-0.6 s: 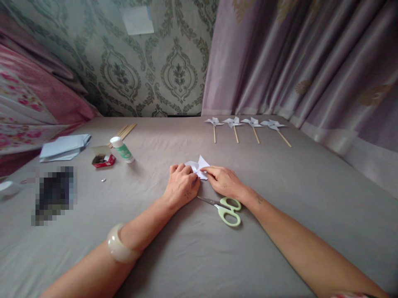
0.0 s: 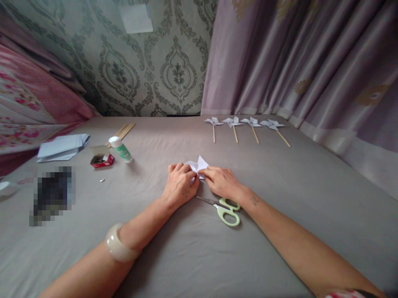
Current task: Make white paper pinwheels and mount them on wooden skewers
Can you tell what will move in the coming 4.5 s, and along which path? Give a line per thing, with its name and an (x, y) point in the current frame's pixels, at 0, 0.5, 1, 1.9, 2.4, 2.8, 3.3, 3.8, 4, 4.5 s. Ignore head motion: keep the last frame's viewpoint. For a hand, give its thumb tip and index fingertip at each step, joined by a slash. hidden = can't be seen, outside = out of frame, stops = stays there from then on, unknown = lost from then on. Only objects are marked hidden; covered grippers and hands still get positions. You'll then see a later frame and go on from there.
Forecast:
left hand: (198, 176)/(195, 181) (192, 175)/(188, 172) (187, 171)/(190, 168) (182, 163)/(186, 160) (185, 163)/(189, 160) (196, 172)/(195, 173) (196, 178)/(196, 179) (195, 178)/(197, 178) (195, 177)/(196, 178) (196, 178)/(195, 181)
right hand: (207, 176)/(198, 174) (221, 163)/(216, 162) (220, 164)/(215, 162) (206, 179)/(200, 176) (202, 182)/(201, 185) (202, 183)/(202, 185) (202, 183)/(202, 186) (203, 182)/(201, 185) (202, 182)/(201, 184) (203, 175)/(202, 178)

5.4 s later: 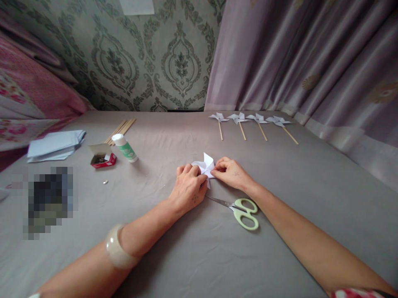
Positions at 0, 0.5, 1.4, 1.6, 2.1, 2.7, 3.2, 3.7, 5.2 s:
left hand: (207, 181)/(208, 183) (207, 182)/(207, 183) (207, 181)/(208, 181) (207, 181)/(208, 181) (207, 181)/(208, 181) (207, 181)/(208, 182) (207, 182)/(208, 182) (207, 182)/(207, 184) (188, 163)/(191, 162)
right hand: (212, 172)/(214, 175) (211, 172)/(214, 175) (211, 172)/(214, 175) (211, 172)/(213, 174) (211, 172)/(214, 175) (217, 171)/(211, 171) (215, 175)/(207, 175) (212, 175)/(208, 177) (212, 174)/(205, 173)

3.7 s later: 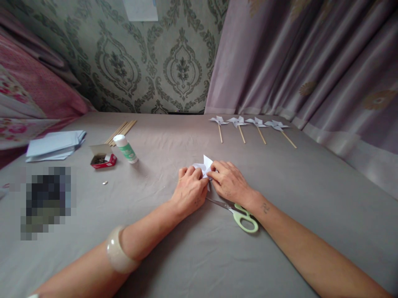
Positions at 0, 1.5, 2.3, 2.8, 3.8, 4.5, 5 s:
left hand: (208, 184)/(207, 186) (188, 165)/(192, 164) (189, 167)/(192, 166) (191, 167)/(191, 166) (205, 180)/(205, 181) (205, 180)/(206, 181) (206, 181)/(209, 181)
right hand: (212, 177)/(208, 179) (212, 176)/(205, 175) (213, 173)/(204, 172) (223, 177)/(218, 173) (214, 176)/(211, 174) stops

